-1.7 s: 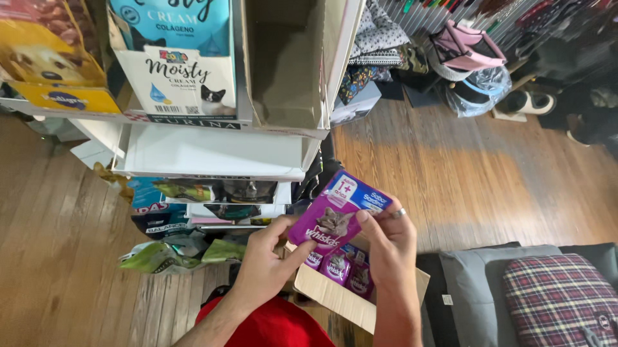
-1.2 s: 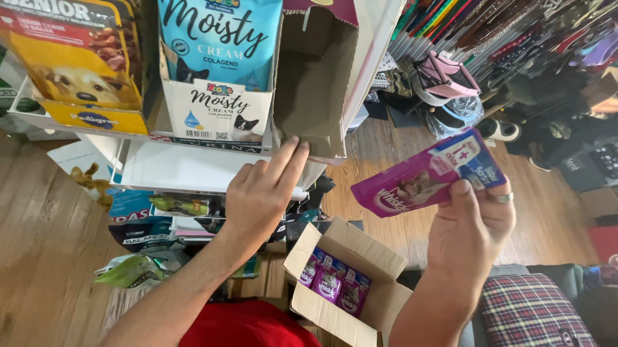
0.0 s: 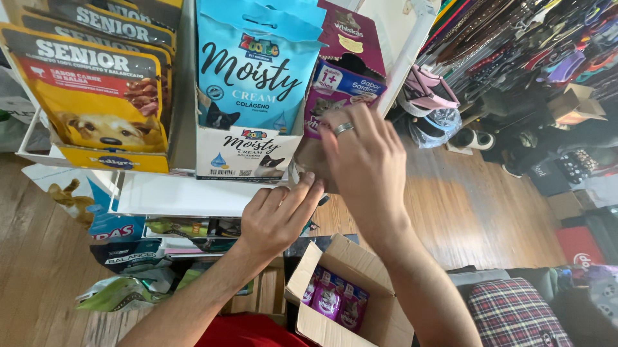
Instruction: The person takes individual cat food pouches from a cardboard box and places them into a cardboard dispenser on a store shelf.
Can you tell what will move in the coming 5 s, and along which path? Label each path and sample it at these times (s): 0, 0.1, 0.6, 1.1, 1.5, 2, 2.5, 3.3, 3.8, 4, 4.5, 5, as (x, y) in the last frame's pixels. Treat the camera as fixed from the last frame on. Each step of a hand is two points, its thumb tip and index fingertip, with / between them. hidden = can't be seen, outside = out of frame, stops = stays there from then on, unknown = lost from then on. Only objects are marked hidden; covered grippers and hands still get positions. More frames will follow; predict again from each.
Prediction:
purple Whiskas cat food pouch: (340, 98) (342, 98) (342, 76) (331, 73) (323, 70) (318, 69) (322, 70) (324, 68) (325, 66) (323, 67) (330, 83) (330, 83)
right hand: (323, 123)/(339, 141) (313, 146)/(318, 124) (316, 104)/(313, 105) (323, 95)/(317, 90) (314, 126)/(313, 125) (309, 112)/(313, 102) (313, 120)/(315, 114) (305, 113)/(308, 104) (313, 101)/(315, 109) (317, 106)/(322, 99) (350, 210)/(334, 174) (346, 293)/(349, 289)

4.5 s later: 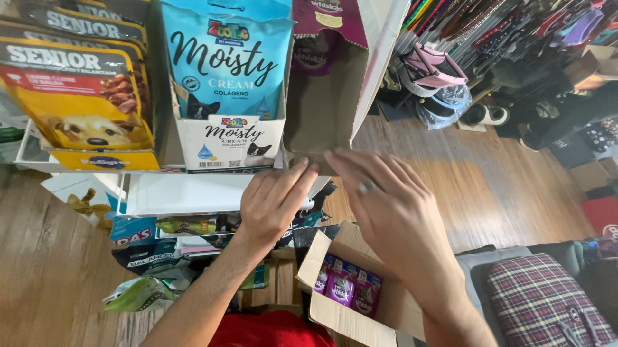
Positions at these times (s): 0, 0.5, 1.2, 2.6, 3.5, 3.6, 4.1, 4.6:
purple Whiskas cat food pouch: hidden hidden (345, 284) (383, 126) (314, 90) (322, 93) (328, 73) (337, 52)
right hand: (345, 188)/(325, 153) (358, 276)/(361, 272) (323, 290)/(343, 280) (330, 150)/(400, 131) (305, 144)/(317, 146) (304, 154)/(309, 154) (306, 103)/(304, 106) (319, 81)/(314, 84)

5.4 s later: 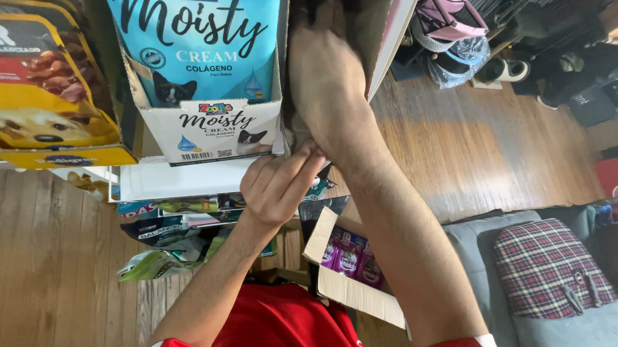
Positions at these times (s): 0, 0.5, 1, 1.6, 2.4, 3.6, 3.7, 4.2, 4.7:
purple Whiskas cat food pouch: (324, 15) (313, 22) (319, 20) (314, 9) (319, 15) stops
purple Whiskas cat food pouch: hidden hidden hidden hidden hidden (369, 259) (370, 260) (367, 263) (375, 228)
right hand: (316, 64)/(303, 38) (303, 108)/(307, 100) (313, 64)/(315, 58) (296, 97)/(303, 87) (382, 204)/(359, 185) (350, 257)/(368, 261) (352, 257)/(367, 262) (353, 262)/(382, 260) (357, 239)/(405, 212)

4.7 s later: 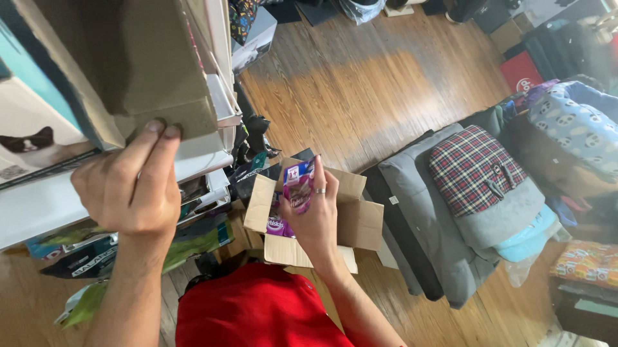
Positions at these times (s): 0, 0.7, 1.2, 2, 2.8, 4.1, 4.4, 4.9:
purple Whiskas cat food pouch: (298, 186) outside (103, 11) outside outside hidden hidden outside
left hand: (171, 127)/(175, 132) (165, 120)/(164, 125) (143, 139)/(162, 133) (150, 135)/(174, 137) (167, 123)/(166, 125) (162, 130)/(165, 132) (159, 127)/(162, 130) (144, 131)/(162, 127)
right hand: (284, 203)/(322, 160) (90, 62)/outside (99, 56)/(136, 29) (118, 60)/(132, 65) outside outside outside (139, 30)/(132, 21)

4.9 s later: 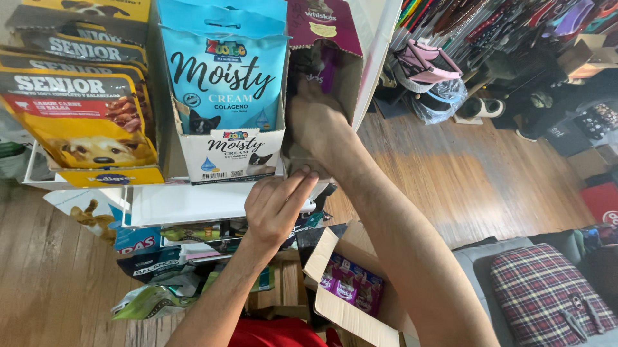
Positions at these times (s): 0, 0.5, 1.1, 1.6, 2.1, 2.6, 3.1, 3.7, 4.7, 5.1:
purple Whiskas cat food pouch: hidden hidden hidden hidden hidden hidden (347, 282) (354, 266) (384, 109) (329, 91)
left hand: (310, 177)/(317, 177) (310, 176)/(315, 177) (308, 176)/(318, 175) (309, 174)/(313, 179) (319, 188)/(316, 182) (316, 181)/(321, 179) (313, 181)/(317, 180) (316, 184)/(320, 182) stops
right hand: (300, 113)/(294, 106) (310, 109)/(311, 108) (306, 115)/(301, 115) (337, 189)/(308, 147) (395, 243)/(387, 238) (348, 287)/(359, 271) (330, 279)/(349, 286) (340, 280)/(374, 254) (327, 130)/(452, 91) (301, 117)/(369, 67)

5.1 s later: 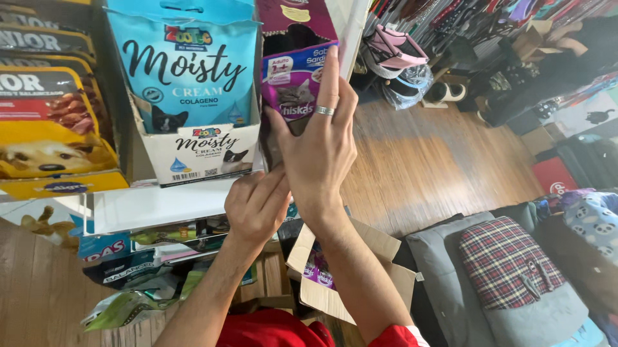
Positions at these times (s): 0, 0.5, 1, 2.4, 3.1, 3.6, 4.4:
purple Whiskas cat food pouch: (295, 82) (294, 82) (297, 46) (289, 48) (287, 67) (287, 67) hidden
left hand: (286, 183)/(292, 176) (280, 178)/(287, 184) (284, 181)/(295, 171) (284, 187)/(293, 169) (274, 180)/(281, 180) stops
right hand: (268, 110)/(336, 56) (269, 127)/(273, 128) (279, 79)/(274, 84) (277, 128)/(270, 96) (284, 154)/(294, 103) (359, 236)/(358, 216) (294, 268)/(309, 253)

